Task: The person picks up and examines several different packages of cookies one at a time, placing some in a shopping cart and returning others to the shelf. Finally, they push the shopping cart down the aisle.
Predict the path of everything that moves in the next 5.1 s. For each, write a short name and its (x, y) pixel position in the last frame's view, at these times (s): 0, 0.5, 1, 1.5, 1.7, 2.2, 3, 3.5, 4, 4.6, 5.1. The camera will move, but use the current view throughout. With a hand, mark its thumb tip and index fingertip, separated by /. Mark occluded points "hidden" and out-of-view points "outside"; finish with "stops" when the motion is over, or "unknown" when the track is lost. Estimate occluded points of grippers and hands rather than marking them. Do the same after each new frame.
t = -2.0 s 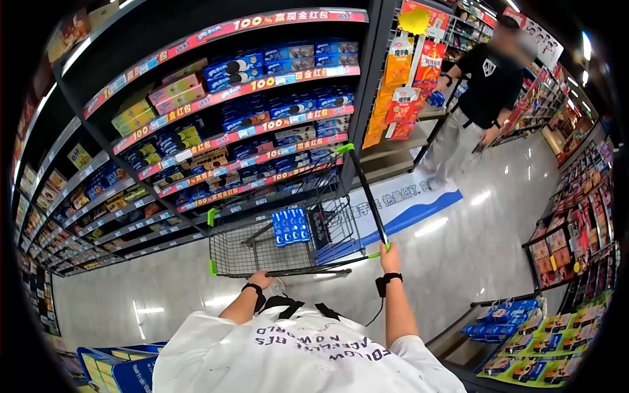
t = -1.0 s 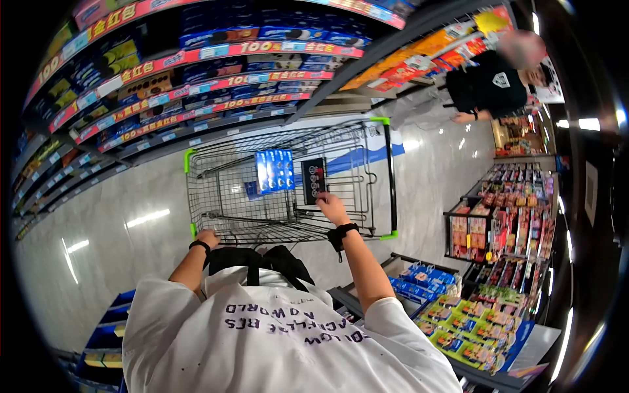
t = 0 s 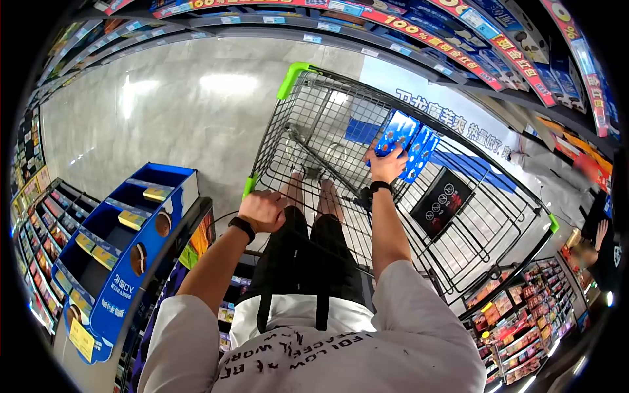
wire shopping cart with green corners: (378, 182) (391, 183) (429, 184) stops
blue and brown chocolate Oreo box: (387, 136) (391, 144) (337, 283) hidden hidden outside outside outside outside outside outside
blue and brown chocolate Oreo box: (402, 140) (405, 148) (366, 276) hidden hidden outside outside outside outside outside outside
left hand: (280, 208)/(278, 205) (281, 211)/(279, 207) (339, 216)/(334, 191) outside/(430, 344) outside outside outside outside outside outside outside
right hand: (373, 149)/(400, 142) (374, 146)/(400, 144) (340, 230)/(372, 184) outside/(493, 368) outside outside outside outside outside outside/(480, 388) outside

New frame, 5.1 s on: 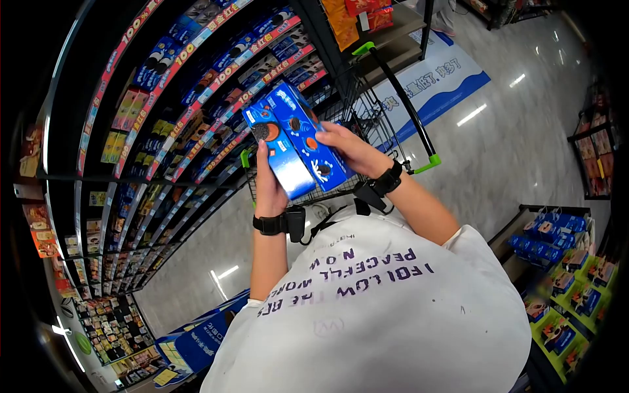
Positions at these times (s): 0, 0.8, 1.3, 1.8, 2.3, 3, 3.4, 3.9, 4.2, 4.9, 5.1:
blue and brown chocolate Oreo box: (278, 152) (269, 165) (254, 152) (214, 170) (231, 154) (218, 162) (234, 172) (217, 161) (208, 162) (228, 169) (234, 158)
blue and brown chocolate Oreo box: (311, 138) (293, 146) (280, 154) (236, 154) (235, 146) (223, 155) (235, 163) (212, 147) (201, 146) (218, 150) (220, 141)
left hand: (262, 139)/(284, 130) (275, 161)/(261, 149) (254, 162)/(229, 149) (186, 168)/(201, 154) (197, 152)/(207, 142) (198, 160)/(189, 148) (214, 157)/(224, 151) (192, 152)/(204, 144) (186, 153)/(191, 146) (187, 154)/(192, 146) (191, 153)/(196, 142)
right hand: (317, 131)/(306, 130) (304, 134)/(292, 133) (271, 159)/(272, 145) (223, 157)/(227, 151) (217, 152)/(229, 135) (206, 165)/(207, 145) (209, 158)/(233, 154) (197, 145)/(209, 141) (202, 160)/(217, 145) (223, 167)/(233, 162) (226, 150)/(235, 141)

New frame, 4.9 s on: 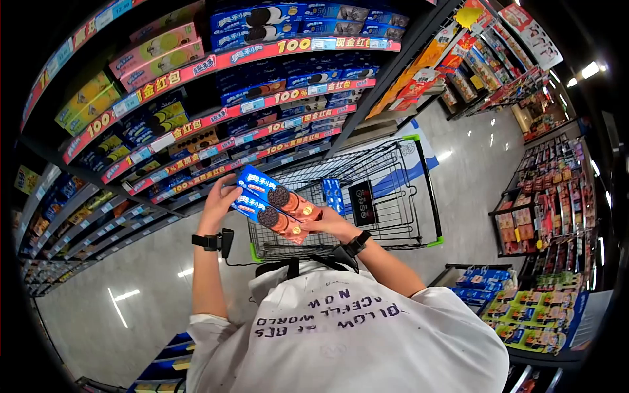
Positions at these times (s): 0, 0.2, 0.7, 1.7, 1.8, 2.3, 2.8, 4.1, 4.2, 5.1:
blue and brown chocolate Oreo box: (270, 217) (285, 207) (260, 88) (227, 98) (246, 83) stops
blue and brown chocolate Oreo box: (279, 195) (287, 184) (258, 77) (231, 81) (248, 69) stops
left hand: (240, 186)/(235, 173) (248, 187)/(246, 170) (227, 96)/(216, 81) (227, 82)/(214, 82) (226, 88)/(211, 84) (306, 254)/(292, 243) (302, 256)/(301, 241) (304, 259)/(301, 248) (302, 261)/(300, 251) (302, 264)/(300, 256)
right hand: (304, 224)/(301, 216) (318, 205)/(316, 194) (284, 87)/(285, 72) (323, 134)/(322, 132) (331, 195)/(334, 201) (334, 190)/(334, 194) (326, 205)/(335, 192) (320, 205)/(336, 191) (319, 206)/(335, 192) (330, 202)/(334, 197)

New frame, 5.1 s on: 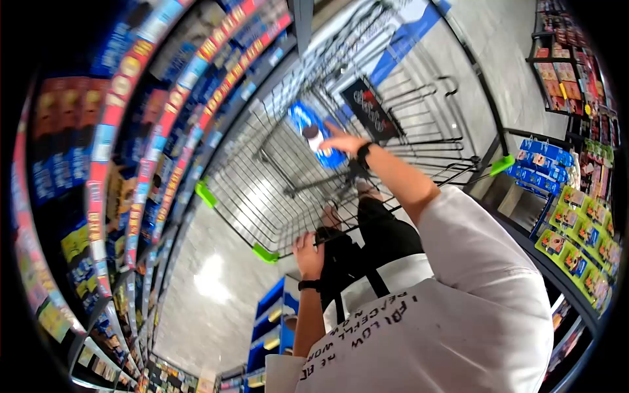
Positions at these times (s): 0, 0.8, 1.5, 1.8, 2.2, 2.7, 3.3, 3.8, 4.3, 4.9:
blue original Oreo box: (313, 136) (257, 310) (376, 327) (439, 308) (530, 288) (608, 206) (579, 214) (548, 232) (555, 218) (546, 255)
blue original Oreo box: (324, 130) (351, 296) (434, 332) (479, 287) (573, 228) hidden (592, 166) (567, 194) (575, 150) (567, 123)
left hand: (322, 241)/(315, 232) (207, 332)/(194, 285) (325, 366)/(329, 323) (456, 315)/(438, 292) (573, 346)/(571, 332) unknown
right hand: (320, 145)/(325, 122) (372, 343)/(327, 292) (445, 351)/(407, 324) (488, 308)/(463, 276) (570, 251)/(567, 189) unknown

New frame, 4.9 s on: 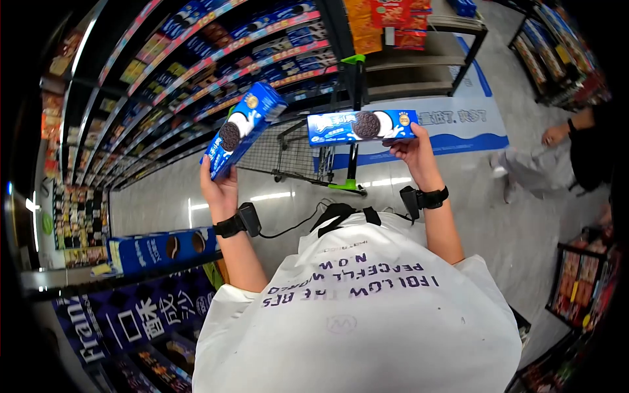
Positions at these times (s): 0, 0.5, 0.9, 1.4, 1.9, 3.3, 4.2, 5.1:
blue original Oreo box: (241, 129) (231, 150) (230, 148) (213, 178) (311, 154) (243, 61) (216, 25) (234, 17)
blue original Oreo box: (363, 126) (323, 113) (315, 109) (433, 99) (379, 92) (251, 48) (264, 7) (281, 1)
left hand: (203, 156)/(211, 149) (220, 179)/(230, 166) (236, 176)/(248, 164) (250, 165)/(258, 152) (271, 151)/(264, 139) (229, 50)/(229, 46) (214, 31)/(206, 26) (226, 28)/(220, 17)
right hand: (411, 122)/(395, 126) (375, 106)/(354, 111) (363, 118)/(344, 123) (393, 114)/(381, 116) (425, 103)/(414, 89) (265, 53)/(270, 40) (270, 10)/outside outside

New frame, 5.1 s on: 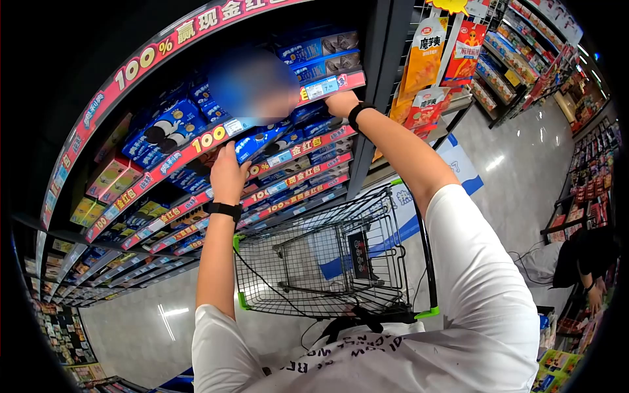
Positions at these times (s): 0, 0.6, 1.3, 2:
blue original Oreo box: (260, 140) (268, 130) (273, 132) hidden
left hand: (248, 160)/(234, 139) (245, 145)/(245, 144) (244, 144)/(241, 132) (395, 281)/(397, 277)
right hand: (330, 101)/(325, 96) (334, 99)/(333, 97) (330, 106)/(328, 97) (428, 300)/(435, 296)

